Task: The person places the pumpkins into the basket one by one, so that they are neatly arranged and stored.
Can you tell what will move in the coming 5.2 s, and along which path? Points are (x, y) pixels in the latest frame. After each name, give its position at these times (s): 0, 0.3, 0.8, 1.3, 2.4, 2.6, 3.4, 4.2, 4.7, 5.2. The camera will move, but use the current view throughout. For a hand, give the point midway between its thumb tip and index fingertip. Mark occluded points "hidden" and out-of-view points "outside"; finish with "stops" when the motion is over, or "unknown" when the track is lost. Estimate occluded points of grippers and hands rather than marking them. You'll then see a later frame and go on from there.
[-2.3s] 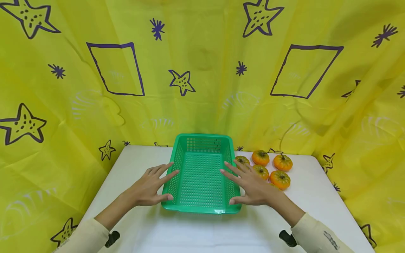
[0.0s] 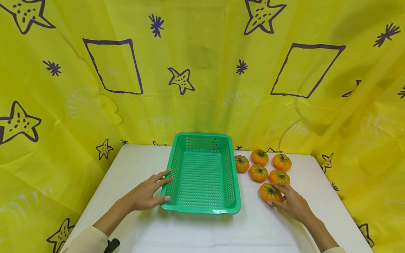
small orange pumpkin: (271, 193) (270, 193) (269, 193) (270, 189) (253, 168) (248, 166) (232, 156) (211, 149) (205, 148) (204, 148)
right hand: (273, 194) (272, 194) (273, 192) (274, 188) (257, 168) (253, 166) (236, 154) (215, 147) (209, 146) (208, 147)

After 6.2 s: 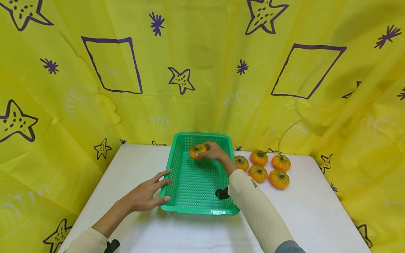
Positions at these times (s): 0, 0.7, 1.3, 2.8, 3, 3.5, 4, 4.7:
small orange pumpkin: (199, 152) (197, 158) (195, 158) (191, 155) stops
right hand: (202, 151) (201, 157) (200, 157) (199, 156) (200, 152) (205, 141) (218, 139) (241, 151)

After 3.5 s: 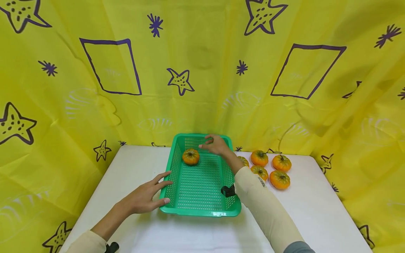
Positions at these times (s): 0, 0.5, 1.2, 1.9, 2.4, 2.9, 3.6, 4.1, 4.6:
right hand: (205, 142) (217, 140) (241, 152) (271, 166) (285, 168) (286, 174) (285, 179) (284, 180) (282, 175)

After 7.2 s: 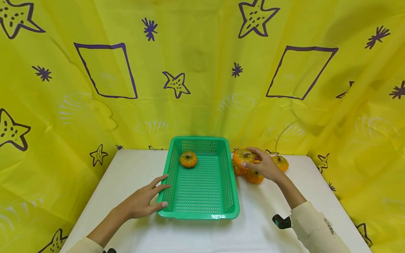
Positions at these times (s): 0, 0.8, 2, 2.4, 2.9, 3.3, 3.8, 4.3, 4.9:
small orange pumpkin: (244, 158) (233, 157) (216, 158) (211, 158) (207, 159) (203, 160) (197, 165) (193, 169) (191, 174)
right hand: (248, 156) (236, 155) (219, 155) (213, 155) (209, 155) (205, 157) (199, 162) (195, 167) (195, 172)

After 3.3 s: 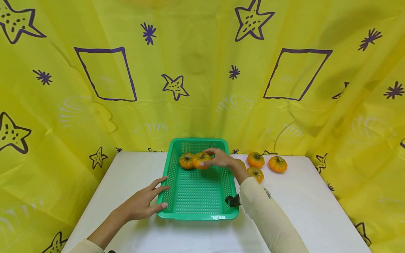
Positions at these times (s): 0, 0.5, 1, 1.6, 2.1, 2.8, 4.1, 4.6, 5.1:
small orange pumpkin: (202, 161) (196, 166) (193, 170) (190, 175) (189, 177) (187, 177) stops
right hand: (204, 158) (198, 164) (195, 168) (194, 173) (194, 175) (193, 176) (193, 177) (195, 169) (209, 156)

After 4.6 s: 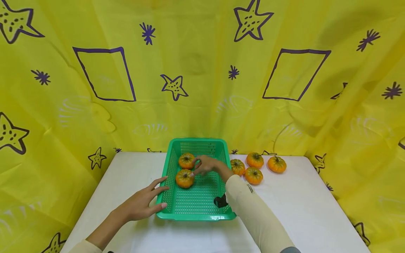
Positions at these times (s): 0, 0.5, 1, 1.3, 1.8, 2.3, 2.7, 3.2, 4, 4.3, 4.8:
right hand: (194, 169) (208, 156) (240, 150) (254, 155) (261, 162) (263, 170) (261, 175) stops

